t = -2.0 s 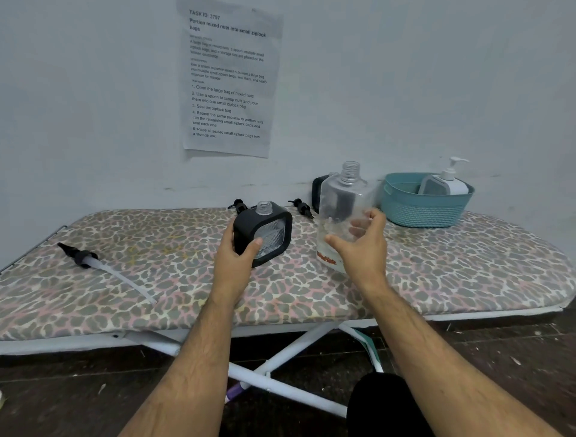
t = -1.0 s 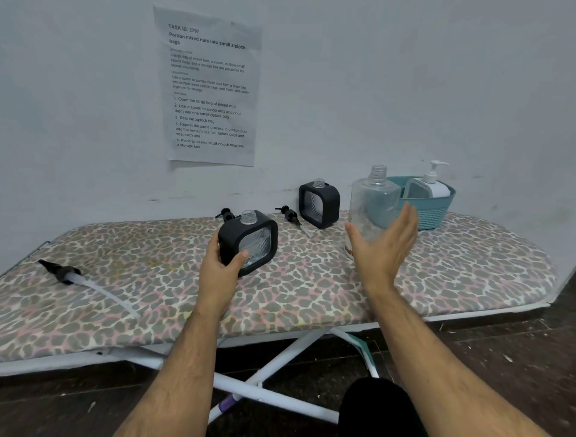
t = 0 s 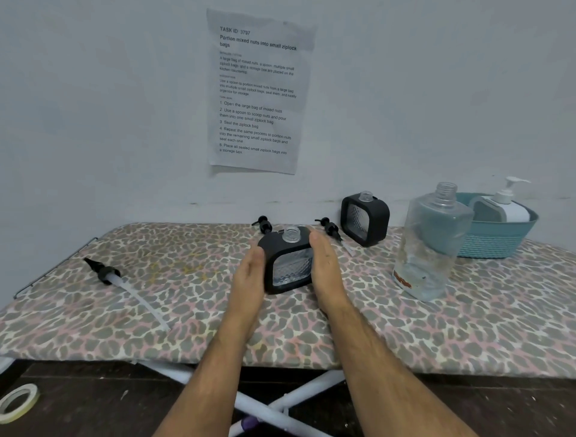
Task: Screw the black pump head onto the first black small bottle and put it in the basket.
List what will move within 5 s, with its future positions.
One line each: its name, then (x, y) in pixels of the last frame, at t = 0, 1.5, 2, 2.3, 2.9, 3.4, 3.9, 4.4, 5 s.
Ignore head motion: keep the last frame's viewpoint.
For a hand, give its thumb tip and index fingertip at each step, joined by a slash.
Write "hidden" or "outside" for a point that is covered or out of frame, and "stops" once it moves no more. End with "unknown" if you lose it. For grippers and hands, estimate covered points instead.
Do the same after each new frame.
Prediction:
black pump head: (264, 224) (254, 182) (257, 150) (271, 171) (286, 185) (292, 209) (291, 221) stops
left hand: (263, 245)/(268, 241) (257, 175)/(260, 184) (256, 144)/(262, 148) (273, 170)/(274, 170) (291, 185)/(290, 182) (300, 213)/(296, 208) (302, 231)/(292, 222) (298, 224)/(300, 233) (288, 229)/(281, 194)
right hand: (312, 233)/(305, 228) (312, 234)/(300, 233) (313, 232)/(300, 233) (312, 233)/(304, 228) (312, 235)/(304, 232) (311, 234)/(301, 231) (307, 235)/(299, 238) stops

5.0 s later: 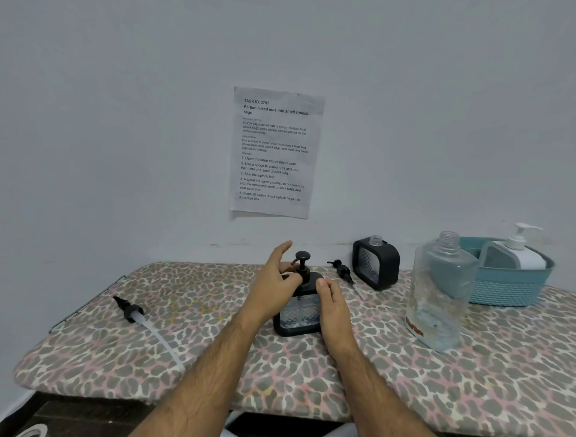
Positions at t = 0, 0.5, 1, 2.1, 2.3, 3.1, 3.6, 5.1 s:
small black square bottle: (299, 306) (299, 306) (299, 307) (303, 306) (302, 307) (300, 306) (300, 305) (329, 270)
black pump head: (302, 267) (301, 264) (301, 265) (303, 265) (303, 264) (302, 264) (301, 264) (335, 227)
left hand: (300, 273)/(293, 239) (311, 273)/(281, 237) (317, 273)/(282, 235) (311, 272)/(304, 268) (306, 273)/(309, 270) (314, 271)/(307, 273) (307, 274)/(310, 270) (308, 243)/(306, 228)
right hand: (318, 279)/(311, 282) (318, 279)/(310, 280) (318, 279)/(310, 280) (319, 277)/(310, 264) (320, 278)/(309, 265) (321, 278)/(310, 265) (322, 279)/(307, 267) (346, 265)/(347, 239)

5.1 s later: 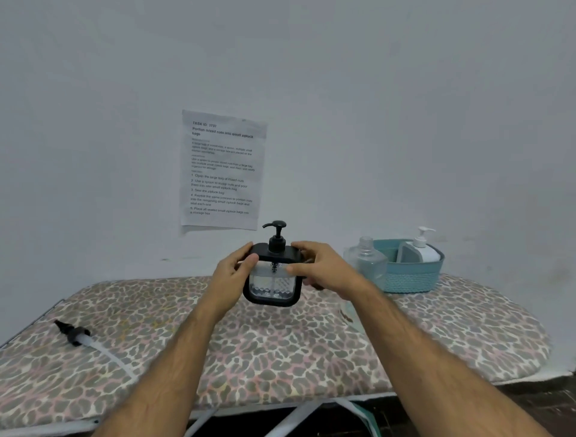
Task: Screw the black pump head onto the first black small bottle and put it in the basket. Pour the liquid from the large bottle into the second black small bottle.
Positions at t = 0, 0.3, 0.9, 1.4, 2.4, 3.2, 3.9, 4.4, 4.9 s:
small black square bottle: (274, 275) (309, 226) (379, 197) (399, 224) (395, 254) stops
black pump head: (277, 238) (311, 188) (382, 168) (404, 201) (400, 237) stops
left hand: (254, 253)/(254, 239) (288, 203)/(289, 195) (360, 180)/(362, 174) (379, 219)/(381, 215) (383, 258)/(385, 238) (380, 258)/(387, 244) (379, 247)/(382, 233) (336, 211)/(338, 208) (289, 235)/(289, 231)
right hand: (287, 269)/(287, 248) (325, 221)/(320, 203) (390, 195)/(393, 180) (401, 222)/(413, 215) (395, 251)/(411, 251) (398, 257)/(414, 248) (394, 250)/(411, 245) (345, 183)/(351, 190) (301, 228)/(320, 210)

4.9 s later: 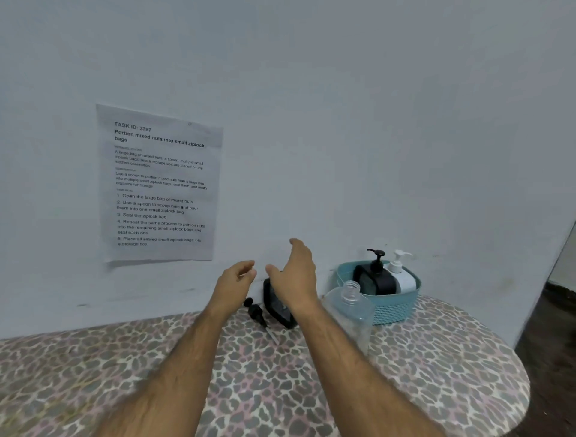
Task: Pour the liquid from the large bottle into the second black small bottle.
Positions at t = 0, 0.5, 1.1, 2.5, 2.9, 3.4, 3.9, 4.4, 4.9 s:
large clear plastic bottle: (349, 324) (349, 324) (349, 324) (349, 324) (349, 324) (348, 331) (340, 334) (315, 388) (310, 415)
small black square bottle: (278, 304) (281, 297) (260, 296) (246, 370) stops
left hand: (253, 270)/(253, 262) (255, 286)/(250, 278) (247, 302)/(226, 269) (247, 387)/(226, 357) (247, 392)/(224, 359) (242, 392)/(219, 356) (235, 399)/(223, 361) stops
right hand: (270, 265)/(291, 240) (286, 309)/(297, 281) (274, 300)/(276, 271) (312, 373)/(325, 396) (330, 359)/(384, 342) (318, 365)/(365, 328) (317, 369)/(356, 325) (309, 436)/(341, 353) outside/(319, 364)

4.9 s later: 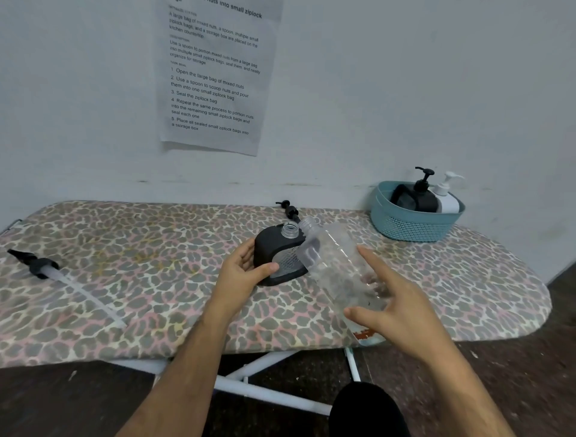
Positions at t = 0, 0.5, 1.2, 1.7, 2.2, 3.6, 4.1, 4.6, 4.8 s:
large clear plastic bottle: (344, 279) (350, 264) (352, 263) (354, 261) (355, 258) (359, 249) (360, 245) stops
left hand: (276, 269)/(263, 237) (287, 272)/(272, 243) (282, 265)/(273, 238) (282, 266)/(272, 239) (282, 264)/(274, 237) (278, 257)/(260, 231) (273, 255)/(258, 232) stops
right hand: (345, 313)/(358, 244) (356, 295)/(356, 227) (362, 293)/(357, 221) (364, 288)/(355, 216) (366, 283)/(354, 210) (370, 267)/(348, 200) (372, 261)/(349, 196) (372, 259)/(347, 195) (370, 259)/(344, 193)

